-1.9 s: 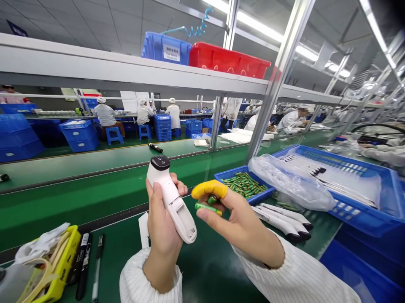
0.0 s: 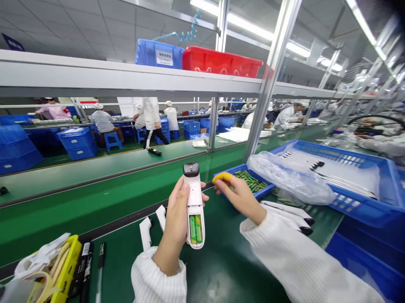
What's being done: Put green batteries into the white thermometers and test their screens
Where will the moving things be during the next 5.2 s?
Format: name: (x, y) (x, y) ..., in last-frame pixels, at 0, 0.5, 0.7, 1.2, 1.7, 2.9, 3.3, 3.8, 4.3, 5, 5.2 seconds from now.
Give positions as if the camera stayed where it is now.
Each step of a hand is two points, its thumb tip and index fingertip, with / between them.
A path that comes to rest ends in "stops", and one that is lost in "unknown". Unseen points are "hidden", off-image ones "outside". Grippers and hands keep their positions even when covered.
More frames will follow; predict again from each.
white thermometer: (194, 205) (203, 207) (200, 199) (194, 209) stops
white thermometer: hidden hidden hidden (265, 210) (242, 203) (169, 200) (157, 197) (174, 193) (209, 190) (219, 206) (213, 196)
green battery: hidden hidden hidden hidden hidden hidden (183, 220) (197, 222) (214, 215) hidden hidden
green battery: hidden hidden hidden hidden hidden hidden (202, 210) (192, 227) (209, 217) hidden hidden
left hand: (188, 180)/(196, 177) (203, 212)/(201, 198) (209, 205)/(204, 198) (272, 227)/(274, 216) (244, 207)/(236, 209) (153, 187)/(175, 188) (131, 188)/(166, 186) (148, 187)/(180, 189) (186, 181)/(214, 194) (216, 214)/(214, 198) (210, 205)/(210, 196)
right hand: (214, 179)/(211, 183) (235, 191)/(233, 186) (233, 190)/(233, 188) (235, 191)/(233, 189) (239, 174)/(239, 174) (188, 222)/(188, 221) (209, 219)/(199, 214) (196, 259)/(189, 222) (203, 230)/(201, 201) (250, 191)/(244, 180) (250, 195)/(240, 181)

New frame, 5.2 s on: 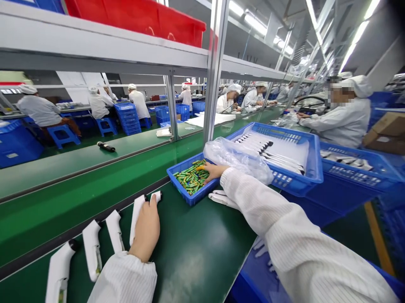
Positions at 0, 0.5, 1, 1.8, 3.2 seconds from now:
white thermometer: (155, 199) (146, 210) stops
white thermometer: (221, 200) (229, 205) (201, 238) hidden hidden
white thermometer: (222, 194) (213, 210) (204, 226) hidden outside
left hand: (154, 209)/(158, 196) (226, 205)/(228, 194) (187, 239)/(201, 227) outside unknown
right hand: (205, 185)/(197, 171) (200, 172)/(200, 172) (200, 169)/(202, 171) outside unknown

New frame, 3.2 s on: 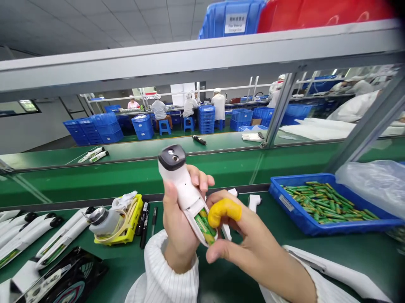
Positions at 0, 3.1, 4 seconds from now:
white thermometer: (187, 195) (240, 209) (240, 209)
white thermometer: (335, 274) (243, 196) (230, 192)
pair of green batteries: hidden (278, 220) (254, 226)
left hand: (167, 174)/(195, 183) (220, 178)/(221, 177) (211, 178)/(222, 176)
right hand: (203, 246)/(212, 231) (274, 211)/(275, 203) (288, 231)/(265, 224)

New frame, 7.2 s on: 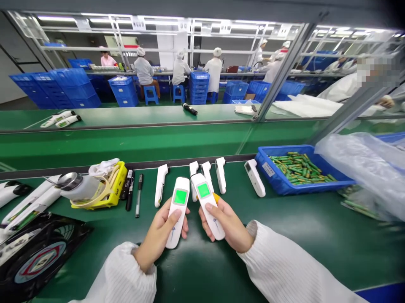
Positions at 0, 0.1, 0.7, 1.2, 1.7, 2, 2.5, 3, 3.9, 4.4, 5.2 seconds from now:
white thermometer: (208, 206) (206, 207) (204, 212) (204, 212) (203, 212) (205, 210) (191, 208) (189, 212) (192, 214) (196, 213) (196, 210)
left hand: (182, 207)/(187, 211) (184, 210)/(187, 209) (186, 216)/(172, 188) (187, 218)/(171, 190) (184, 219)/(169, 192) (183, 218)/(171, 192) (188, 217)/(159, 185) (186, 215)/(164, 187) (190, 217)/(169, 189) (187, 216)/(169, 189) (179, 212)/(170, 188)
right hand: (205, 203)/(205, 206) (201, 209)/(203, 208) (200, 217)/(194, 202) (202, 216)/(195, 200) (204, 218)/(194, 205) (202, 215)/(195, 201) (193, 222)/(186, 227) (186, 235)/(184, 240) (181, 247)/(181, 251) (179, 241)/(175, 236) (186, 232)/(187, 239)

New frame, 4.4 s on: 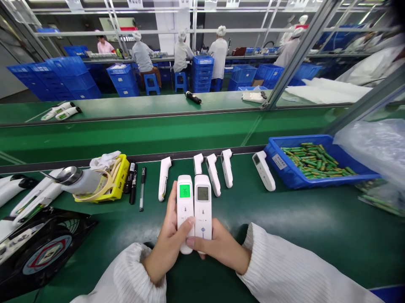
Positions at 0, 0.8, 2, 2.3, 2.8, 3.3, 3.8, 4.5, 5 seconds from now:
white thermometer: (198, 165) (198, 165) (198, 165) (198, 165) (193, 176) (200, 188) (205, 213) (212, 205) (210, 206)
white thermometer: (164, 178) (164, 178) (164, 178) (163, 175) (168, 181) (172, 202) (183, 207) (187, 211) (186, 210)
white thermometer: (185, 212) (188, 211) (149, 138) (188, 134) (166, 137) stops
white thermometer: (203, 212) (205, 212) (167, 145) (197, 126) (175, 132) stops
left hand: (192, 212)/(172, 183) (184, 208)/(174, 182) (168, 192)/(164, 174) (169, 193)/(174, 187) (170, 189)/(157, 174) (176, 194)/(181, 198) (189, 207)/(185, 184) (191, 213)/(174, 184) (190, 213)/(173, 185)
right hand: (184, 238)/(180, 231) (191, 228)/(192, 234) (185, 159)/(182, 157) (201, 139)/(202, 136) (188, 175)/(191, 170) (198, 180)/(198, 179) (204, 212)/(199, 207) (207, 213)/(199, 203) (210, 212)/(199, 211)

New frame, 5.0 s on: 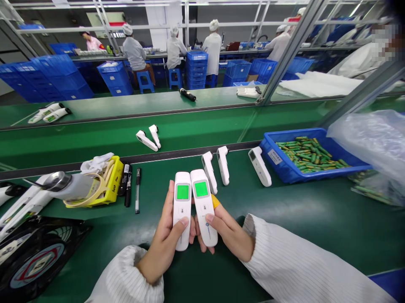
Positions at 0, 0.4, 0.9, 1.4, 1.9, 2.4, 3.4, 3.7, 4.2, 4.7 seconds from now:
white thermometer: (204, 207) (206, 207) (191, 210) (188, 211) (191, 212) (195, 213) (196, 213) (193, 212) (189, 211) (180, 216)
white thermometer: (182, 210) (184, 210) (173, 205) (172, 209) (176, 211) (178, 210) (180, 209) (176, 207) (173, 205) (172, 206)
left hand: (185, 214)/(169, 186) (184, 213)/(169, 186) (187, 212)/(155, 182) (187, 213)/(159, 182) (190, 214)/(163, 183) (192, 216)/(165, 185) (177, 211)/(167, 184) (173, 207)/(162, 182) (170, 205)/(158, 181) (165, 205)/(158, 182)
right hand: (206, 212)/(196, 211) (204, 210)/(194, 200) (195, 223)/(190, 230) (189, 232)/(195, 238) (185, 235)/(191, 244) (180, 241)/(181, 242) (184, 236)/(184, 235) (194, 218)/(190, 222) (193, 220)/(189, 218) (195, 226)/(183, 219)

